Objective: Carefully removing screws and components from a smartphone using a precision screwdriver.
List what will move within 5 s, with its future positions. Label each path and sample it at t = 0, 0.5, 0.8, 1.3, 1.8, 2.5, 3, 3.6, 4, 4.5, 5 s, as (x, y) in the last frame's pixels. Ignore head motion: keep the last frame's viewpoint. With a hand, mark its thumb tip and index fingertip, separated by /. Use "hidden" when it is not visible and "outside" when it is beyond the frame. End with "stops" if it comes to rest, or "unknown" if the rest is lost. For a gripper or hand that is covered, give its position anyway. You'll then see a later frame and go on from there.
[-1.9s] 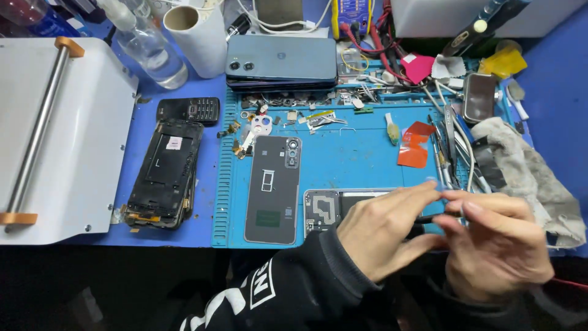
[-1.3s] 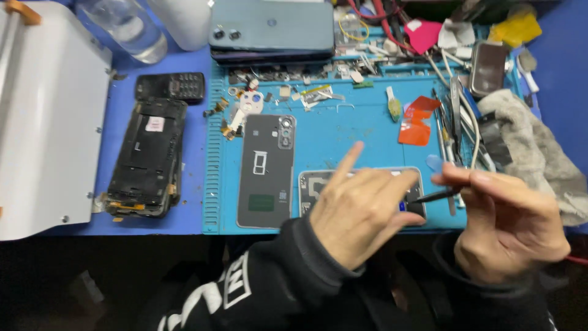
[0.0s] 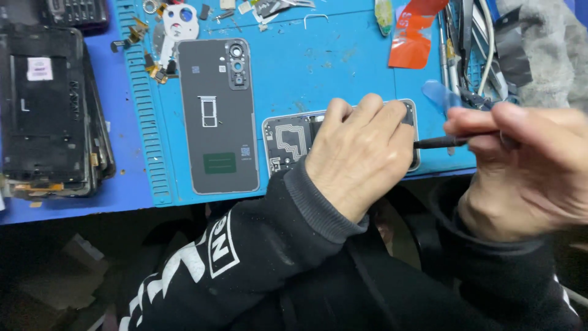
black precision screwdriver: (455, 141) (452, 133) (501, 124) (497, 126) (486, 126) (486, 158) (487, 161) (456, 162) (434, 171) (443, 166) (433, 166)
left hand: (398, 143)/(392, 147) (407, 144)/(398, 149) (416, 142)/(404, 143) (226, 108)/(218, 104) (196, 112)/(191, 106) (345, 175)/(340, 159) (352, 180)/(348, 161) (387, 186)/(398, 144) (433, 186)/(449, 163) (433, 185)/(425, 165) (442, 182)/(434, 158)
right hand: (478, 133)/(514, 111) (491, 126)/(515, 91) (528, 128)/(570, 103) (538, 123)/(523, 113) (504, 136)/(497, 118) (521, 153)/(546, 129) (507, 152)/(529, 135) (479, 179)/(513, 148) (455, 172)/(489, 165) (466, 165)/(502, 151) (468, 157)/(492, 153)

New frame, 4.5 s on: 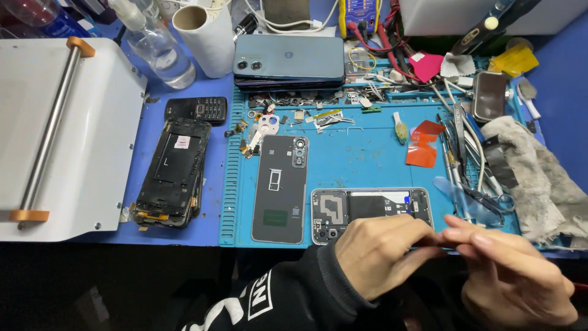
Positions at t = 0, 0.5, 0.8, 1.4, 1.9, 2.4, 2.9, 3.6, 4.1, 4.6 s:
black precision screwdriver: (446, 245) (439, 244) (439, 241) (447, 241) (450, 242) (443, 248) (447, 238) (495, 249) (493, 252) (505, 249)
left hand: (437, 254)/(430, 240) (446, 256)/(438, 238) (445, 251)/(435, 240) (402, 245)/(408, 228) (402, 242)/(404, 227) (410, 247)/(413, 240) (412, 246)/(413, 242) (407, 246)/(405, 250) (272, 200)/(268, 196) (272, 199)/(266, 186)
right hand: (467, 249)/(487, 238) (464, 240)/(477, 237) (452, 238)/(470, 223) (456, 230)/(484, 225) (459, 230)/(483, 230) (455, 249)/(467, 238) (466, 233)/(472, 220) (527, 250)/(509, 239) (530, 258)/(504, 245) (534, 253)/(521, 247)

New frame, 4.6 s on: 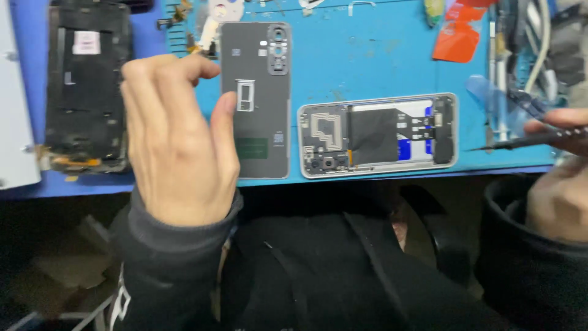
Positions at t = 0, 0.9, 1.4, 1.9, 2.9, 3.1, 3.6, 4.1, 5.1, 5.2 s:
black precision screwdriver: (535, 141) (545, 114) (535, 121) (516, 120) (521, 105) (511, 108) (530, 106) (516, 111) (530, 93) (526, 97)
left hand: (228, 103)/(211, 83) (367, 154)/(362, 118) (427, 136)/(452, 97) (498, 140)/(535, 109) (447, 122)/(447, 120) (450, 116)/(449, 117) (447, 120)/(444, 122) (452, 118)/(448, 120) (454, 115)/(446, 120) (456, 115)/(448, 120)
right hand: (576, 145)/(556, 137) (585, 117)/(561, 113) (571, 125)/outside (530, 106)/(574, 106) (575, 79)/outside (571, 84)/outside outside (565, 101)/outside (571, 92)/outside (538, 98)/outside

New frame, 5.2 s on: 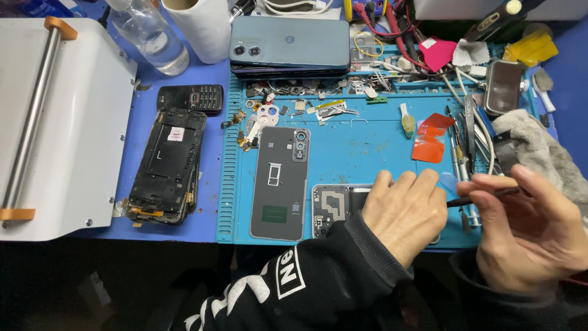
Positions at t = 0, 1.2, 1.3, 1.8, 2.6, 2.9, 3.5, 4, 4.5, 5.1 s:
black precision screwdriver: (473, 198) (493, 218) (489, 221) (490, 224) (488, 199) (485, 200) (446, 189) (449, 192) stops
left hand: (429, 206)/(425, 209) (263, 184)/(258, 177) (271, 185)/(267, 180) (270, 181)/(269, 177) (386, 228)/(385, 197) (388, 219)/(396, 192) (440, 203)/(442, 185) (419, 205)/(434, 186) (408, 206)/(406, 205) (406, 206)/(406, 205)
right hand: (482, 199)/(517, 184) (527, 221)/(501, 215) (518, 217)/(499, 211) (522, 226)/(501, 214) (490, 204)/(510, 195) (486, 203)/(524, 195) (454, 183)/(480, 186) (467, 182)/(488, 183) (475, 182)/(494, 176) (467, 187)/(492, 171)

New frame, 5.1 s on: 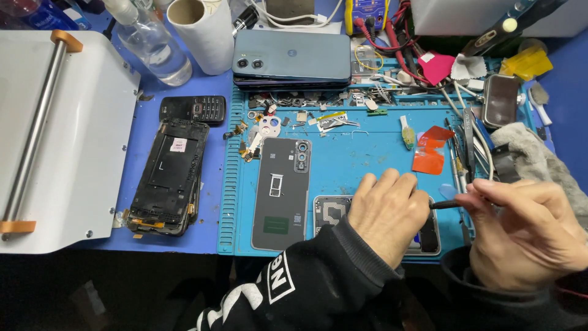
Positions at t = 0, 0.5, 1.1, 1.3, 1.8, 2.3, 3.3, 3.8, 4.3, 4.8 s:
black precision screwdriver: (450, 203) (454, 200) (453, 194) (450, 203) (455, 193) (499, 204) (507, 226) (497, 231) (499, 223) (494, 219)
left hand: (409, 214)/(409, 212) (411, 212)/(411, 212) (413, 211)/(410, 213) (413, 213)/(409, 214) (413, 210)/(411, 212) (422, 207)/(417, 210) (298, 200)/(301, 193) (275, 197)/(275, 192) (352, 233)/(341, 204) (413, 253)/(406, 214)
right hand: (469, 195)/(492, 179) (480, 189)/(491, 179) (472, 191)/(486, 169) (461, 196)/(490, 180) (478, 181)/(491, 163) (525, 204)/(559, 193) (547, 235)/(530, 224) (512, 238)/(515, 222) (524, 224)/(520, 221) (515, 225)/(542, 205)

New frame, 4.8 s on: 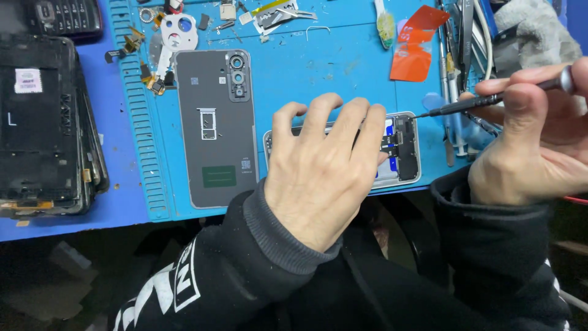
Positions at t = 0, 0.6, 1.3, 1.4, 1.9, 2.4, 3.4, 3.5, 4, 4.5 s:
black precision screwdriver: (487, 100) (457, 99) (451, 86) (449, 90) (463, 99) (460, 93) (466, 88) (469, 86) (480, 77) (469, 90)
left hand: (382, 162)/(376, 111) (421, 119)/(449, 90) (431, 105)/(443, 73) (444, 105)/(437, 70) (403, 105)/(407, 101) (403, 117)/(402, 113) (405, 105)/(402, 106) stops
right hand: (516, 106)/(559, 72) (468, 94)/(525, 73) (476, 76)/(508, 69) (467, 87)/(509, 67) (488, 81)/(529, 71) (498, 69)/(527, 45) (507, 62)/(542, 29) (513, 51)/(538, 22) (515, 59)/(547, 16) (505, 59)/(558, 23)

